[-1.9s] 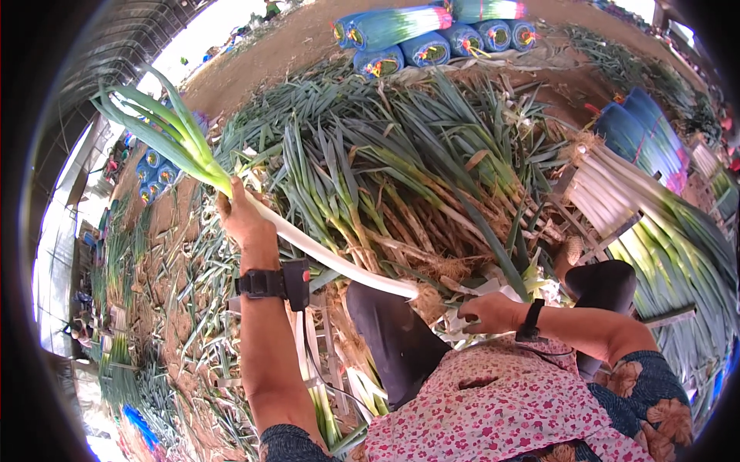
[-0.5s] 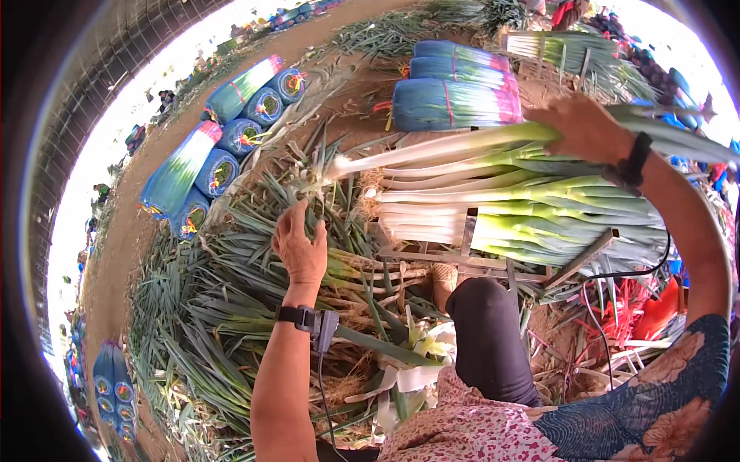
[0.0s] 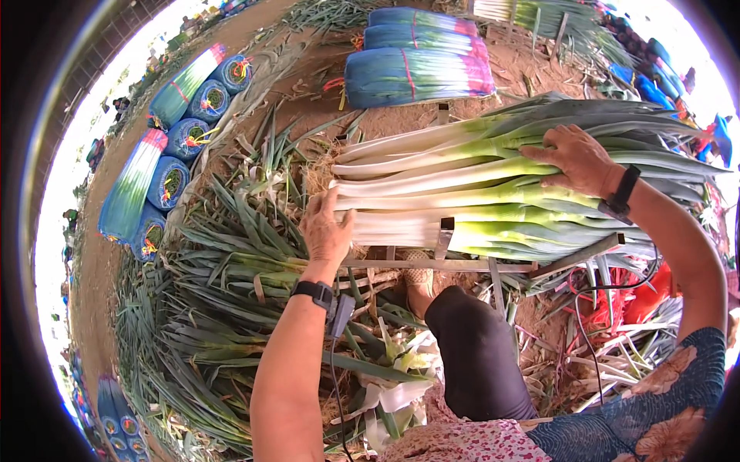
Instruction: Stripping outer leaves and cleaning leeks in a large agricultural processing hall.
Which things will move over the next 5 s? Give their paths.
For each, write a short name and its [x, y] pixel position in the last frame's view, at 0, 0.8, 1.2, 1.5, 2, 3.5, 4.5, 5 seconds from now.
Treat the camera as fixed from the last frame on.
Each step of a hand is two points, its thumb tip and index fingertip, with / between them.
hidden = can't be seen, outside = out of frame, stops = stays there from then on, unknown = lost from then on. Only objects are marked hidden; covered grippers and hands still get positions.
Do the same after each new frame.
leek with pale stalk: [275, 296] [275, 296] [275, 296] [275, 296] [275, 296] [275, 296] [291, 341] [264, 318]
left hand: [349, 213]/[335, 188] [370, 200]/[360, 186] [370, 199]/[358, 187] [368, 199]/[356, 186] [368, 202]/[355, 187] outside [238, 426]/[238, 420] [237, 443]/[237, 434]
right hand: [549, 186]/[527, 155] [545, 196]/[527, 158] [552, 202]/[529, 152] [569, 227]/[563, 178] [574, 210]/[573, 163] [512, 170]/[509, 151] [319, 373]/[310, 350] [297, 335]/[291, 321]

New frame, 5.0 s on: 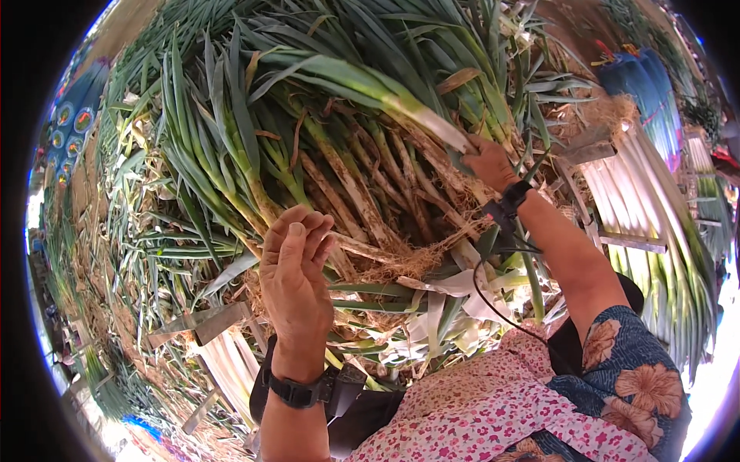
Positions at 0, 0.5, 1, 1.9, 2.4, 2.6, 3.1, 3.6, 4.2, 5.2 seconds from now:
leek with pale stalk: [401, 104] [394, 155] [394, 155] [394, 155] [394, 155] [394, 155] [394, 155] [394, 155] hidden hidden
unpeeled leek with a dry leaf: [324, 144] [324, 144] [318, 155] [674, 259] [396, 143] [396, 143] [396, 143] [396, 143] hidden hidden
thick leek with broad leaves: hidden hidden hidden hidden [309, 171] [309, 171] [322, 153] [308, 148] [365, 232] [370, 235]
left hand: [291, 230]/[299, 211] [290, 219]/[295, 204] [323, 197]/[330, 185] [477, 302]/[475, 285] [465, 311]/[451, 275] [455, 311]/[440, 274] [449, 310]/[437, 271] [456, 301]/[450, 268] [420, 246]/[414, 251] [319, 266]/[350, 207]
right hand: [460, 159]/[459, 140] [384, 207]/[392, 184] [429, 248]/[429, 238] [649, 362]/[643, 338] [365, 234]/[367, 219] [357, 240]/[356, 232] [361, 233]/[368, 224] [426, 200]/[430, 189] [492, 297]/[503, 282] [408, 287]/[396, 251]

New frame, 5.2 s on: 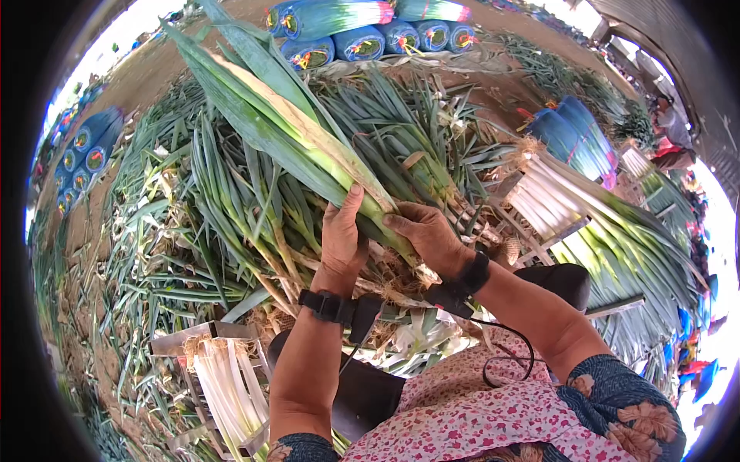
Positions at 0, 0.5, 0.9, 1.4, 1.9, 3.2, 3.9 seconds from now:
thick leek with broad leaves: [368, 206] [340, 218] [356, 222] [314, 206] [339, 189] [318, 196] [323, 204]
long green outer leaf: hidden hidden [319, 152] [364, 174] hidden hidden hidden
left hand: [353, 186]/[362, 178] [285, 173]/[293, 166] [330, 190]/[337, 181] [307, 184]/[305, 181] [340, 210]/[342, 177] [282, 182]/[317, 171] [286, 186]/[323, 178]
right hand: [389, 221]/[381, 216] [483, 308]/[486, 304] [385, 221]/[376, 199] [425, 294]/[423, 279] [371, 244]/[369, 214] [351, 214]/[370, 223] [385, 249]/[391, 246]

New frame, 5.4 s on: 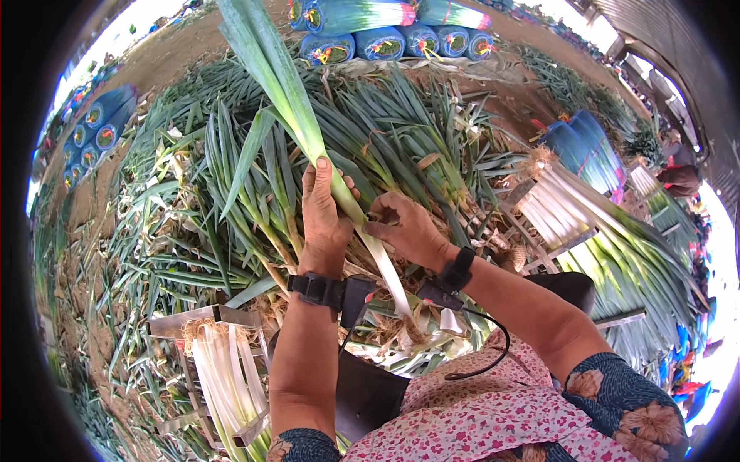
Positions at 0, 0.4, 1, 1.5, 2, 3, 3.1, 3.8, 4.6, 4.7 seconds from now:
thick leek with broad leaves: [331, 179] [317, 172] [289, 179] [342, 169] [344, 177] [339, 184] [339, 184] [305, 190] [344, 178] [344, 177]
left hand: [317, 160]/[327, 162] [305, 153]/[312, 152] [280, 151]/[280, 159] [382, 188]/[396, 187] [312, 160]/[344, 157] [325, 161]/[335, 165] [326, 161]/[335, 166] [306, 158]/[304, 161] [344, 167]/[345, 158] [344, 166]/[347, 160]
right hand: [371, 225]/[380, 218] [387, 238]/[388, 234] [420, 298]/[421, 267] [404, 305]/[393, 290] [392, 262]/[397, 240] [380, 245]/[388, 238] [380, 246]/[387, 239] [440, 322]/[447, 315] [385, 256]/[389, 249] [385, 257]/[389, 250]

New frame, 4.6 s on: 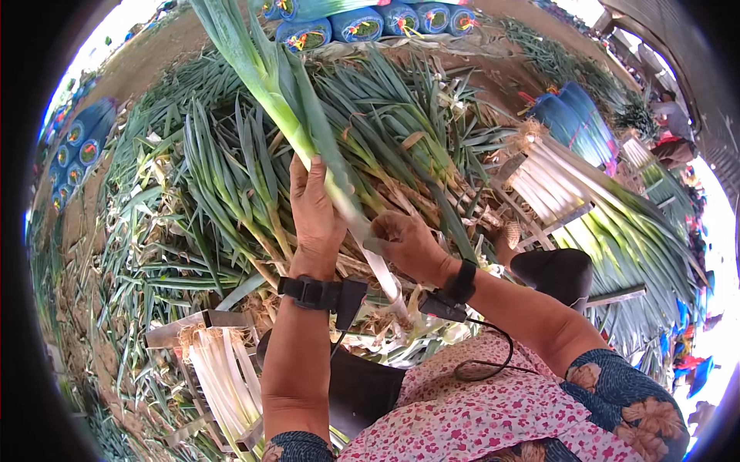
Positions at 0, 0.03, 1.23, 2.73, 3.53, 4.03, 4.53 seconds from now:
thick leek with broad leaves: [317, 167] [317, 166] [279, 163] [245, 177] [252, 187] [250, 178] [242, 171]
left hand: [315, 156]/[317, 145] [315, 155]/[319, 148] [271, 155]/[276, 156] [238, 158]/[233, 165] [264, 167]/[259, 169] [254, 165]/[260, 170] [239, 163]/[250, 161]
right hand: [368, 245]/[373, 237] [368, 246]/[372, 239] [364, 245]/[372, 237] [441, 296]/[442, 284] [427, 304]/[430, 300] [395, 246]/[397, 229] [377, 234]/[378, 219]

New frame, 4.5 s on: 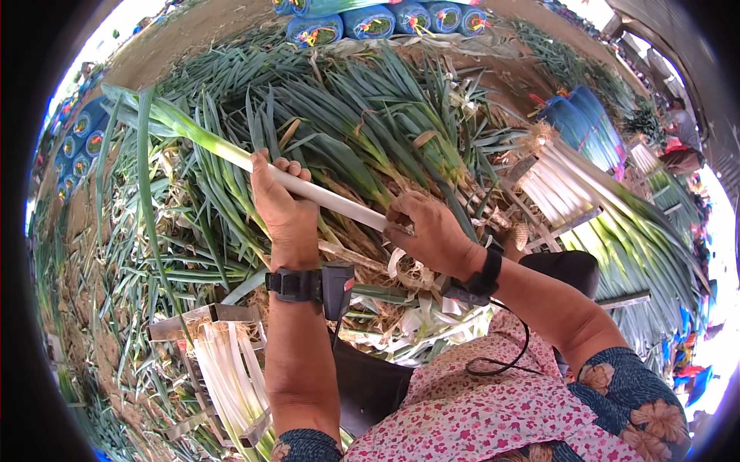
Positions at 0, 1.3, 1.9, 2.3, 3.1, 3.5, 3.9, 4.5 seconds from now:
thick leek with broad leaves: [257, 165] [257, 167] [263, 162] [272, 153] [269, 150] [275, 150] [274, 157] [266, 163]
left hand: [253, 157]/[265, 155] [258, 147]/[262, 159] [262, 146]/[273, 146] [267, 143]/[286, 139] [266, 144]/[285, 136] [269, 142]/[285, 137] [269, 140]/[283, 142] [272, 143]/[272, 154]
right hand: [392, 232]/[393, 217] [395, 246]/[394, 240] [396, 246]/[393, 243] [394, 252]/[394, 249] [426, 275]/[429, 270] [398, 270]/[396, 255] [392, 273]/[397, 267] [438, 330]/[428, 323]

